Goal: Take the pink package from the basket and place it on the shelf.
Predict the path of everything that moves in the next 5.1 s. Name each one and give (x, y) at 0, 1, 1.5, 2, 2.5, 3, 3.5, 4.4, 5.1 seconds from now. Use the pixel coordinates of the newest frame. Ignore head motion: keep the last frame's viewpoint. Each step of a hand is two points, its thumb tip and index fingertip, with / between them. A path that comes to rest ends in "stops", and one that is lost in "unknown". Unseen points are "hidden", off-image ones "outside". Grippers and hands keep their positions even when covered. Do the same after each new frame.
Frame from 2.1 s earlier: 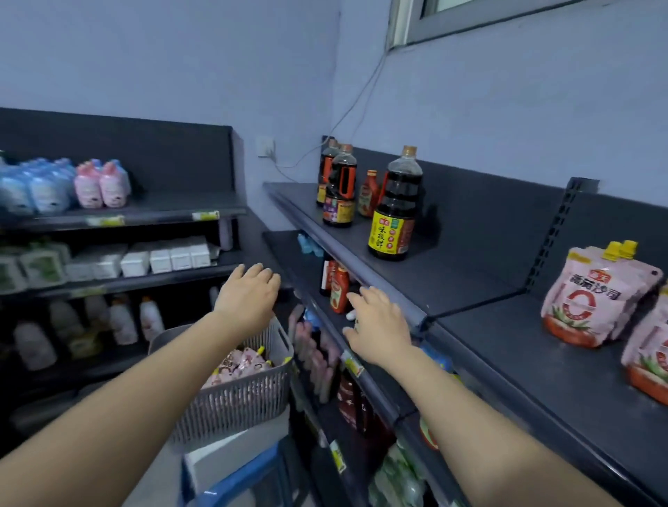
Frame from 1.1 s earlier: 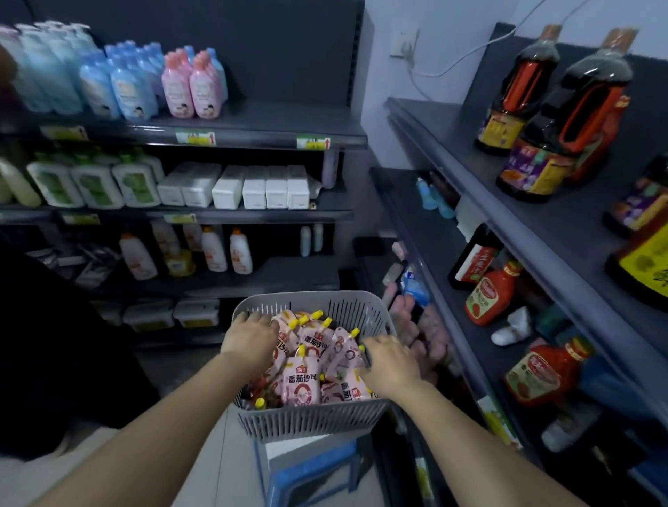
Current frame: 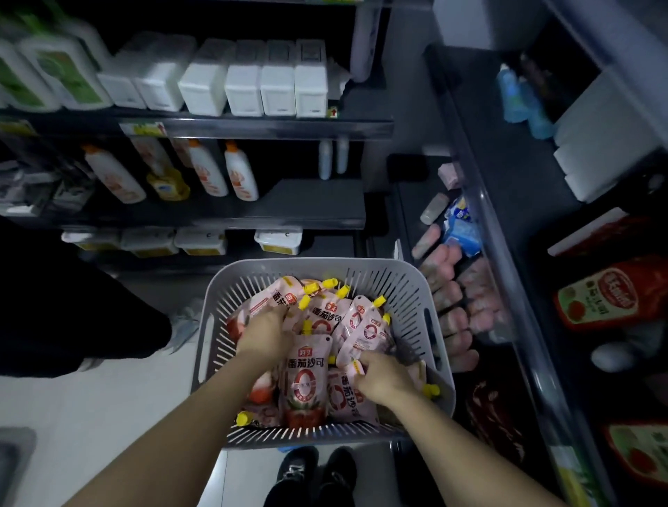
pink ketchup pouch with yellow cap: (286, 324) (347, 347) outside hidden hidden hidden hidden hidden hidden
pink ketchup pouch with yellow cap: (350, 389) (417, 399) outside hidden hidden hidden hidden hidden hidden
left hand: (287, 329)/(286, 317) (358, 323)/(356, 332) outside unknown
right hand: (357, 379)/(357, 370) (445, 392)/(447, 396) unknown

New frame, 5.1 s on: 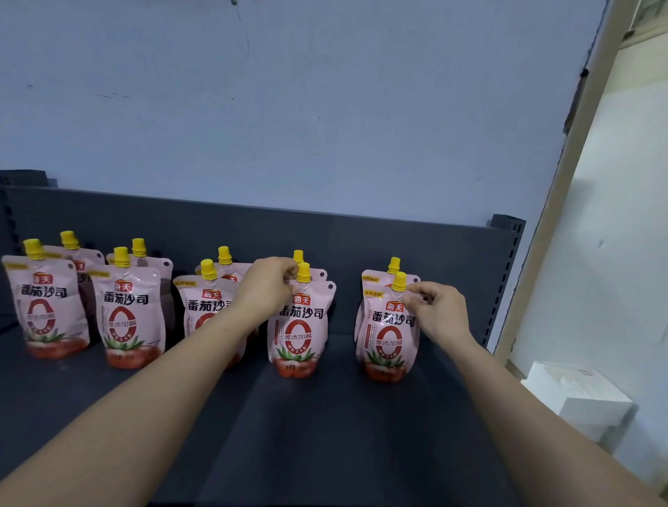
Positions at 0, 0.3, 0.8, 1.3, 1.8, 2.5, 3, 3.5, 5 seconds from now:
left hand: (293, 286)/(297, 279) (291, 281)/(299, 273) (291, 284)/(292, 272) (250, 317)/(258, 264) outside unknown
right hand: (405, 295)/(403, 291) (407, 293)/(402, 288) (395, 298)/(410, 264) (353, 323)/(368, 264) outside/(155, 404) unknown

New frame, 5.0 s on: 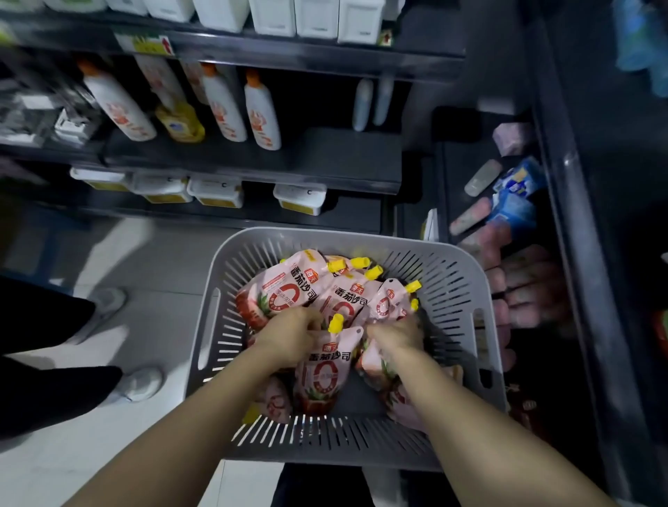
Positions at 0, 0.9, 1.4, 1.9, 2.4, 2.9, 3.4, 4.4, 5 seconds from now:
pink ketchup pouch with yellow cap: (326, 368) (361, 380) outside hidden hidden hidden hidden hidden hidden
pink ketchup pouch with yellow cap: (378, 355) (440, 403) outside hidden hidden hidden hidden hidden hidden
left hand: (324, 335)/(315, 339) (361, 342)/(362, 351) unknown
right hand: (366, 328)/(402, 318) (459, 377)/(477, 405) unknown

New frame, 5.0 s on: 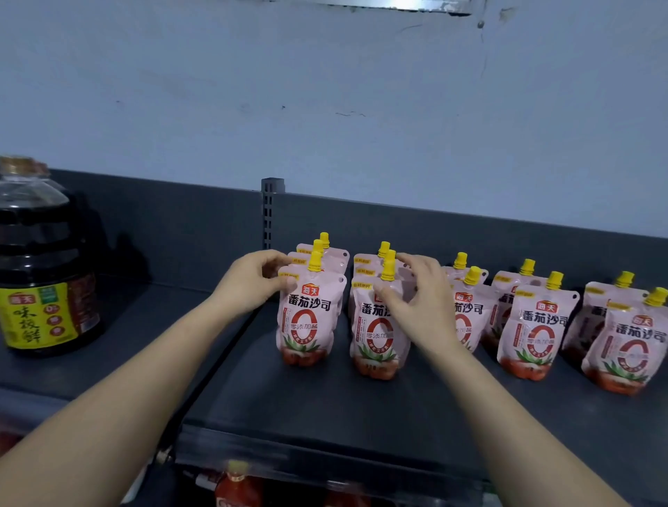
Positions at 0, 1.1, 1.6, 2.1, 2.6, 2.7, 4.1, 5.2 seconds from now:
left hand: (296, 284)/(293, 266) outside unknown
right hand: (376, 283)/(394, 255) outside outside outside outside outside outside outside

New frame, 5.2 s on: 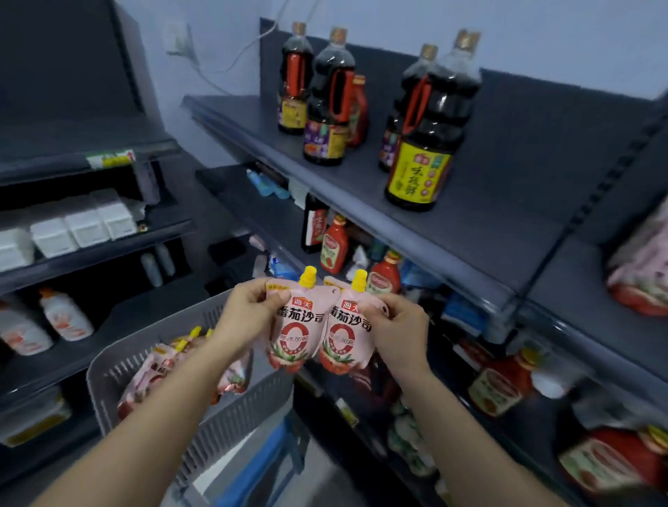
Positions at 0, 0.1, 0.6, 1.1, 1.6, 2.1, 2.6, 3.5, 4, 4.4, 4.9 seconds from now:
pink ketchup pouch with yellow cap: (295, 326) (323, 331) (547, 435) hidden hidden outside outside outside outside outside hidden
pink ketchup pouch with yellow cap: (348, 329) (376, 338) (615, 455) outside outside outside outside outside outside outside hidden
left hand: (287, 294)/(299, 291) (315, 291)/(328, 290) (502, 329)/(526, 336) outside outside outside outside outside outside outside (306, 487)/(289, 425)
right hand: (361, 304)/(361, 309) (392, 308)/(390, 312) outside unknown

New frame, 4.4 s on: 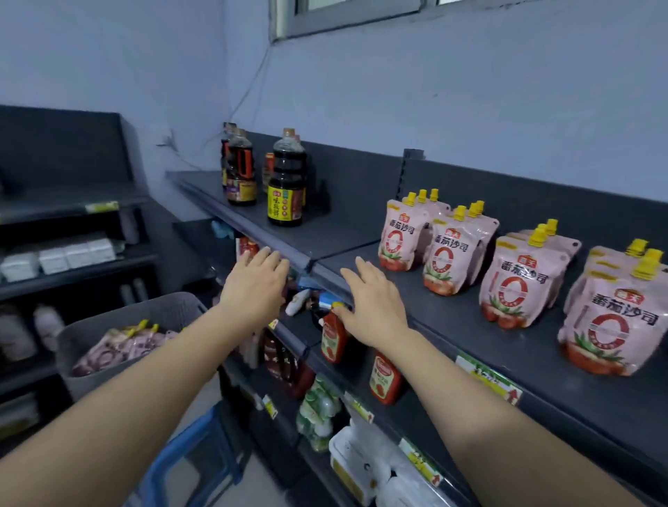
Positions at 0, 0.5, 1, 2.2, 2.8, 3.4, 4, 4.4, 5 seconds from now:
pink ketchup pouch with yellow cap: hidden hidden hidden (102, 348) (102, 348) (121, 346) (120, 313) (121, 291) (199, 264)
pink ketchup pouch with yellow cap: hidden hidden hidden (106, 381) (142, 356) (164, 349) (157, 319) (160, 296) (236, 273)
left hand: (287, 292)/(288, 253) (143, 322)/(141, 297) (97, 326)/(92, 314) (102, 374)/(113, 378) (126, 339)/(133, 342) (107, 348)/(111, 344) (113, 313)/(110, 308) (118, 287)/(121, 285) (203, 253)/(210, 247)
right hand: (336, 303)/(344, 263) (213, 319)/(220, 288) (162, 315)/(169, 297) (149, 340)/(155, 338) (143, 355)/(141, 348) (164, 343)/(164, 341) (160, 314)/(160, 310) (167, 291)/(166, 286) (245, 264)/(248, 270)

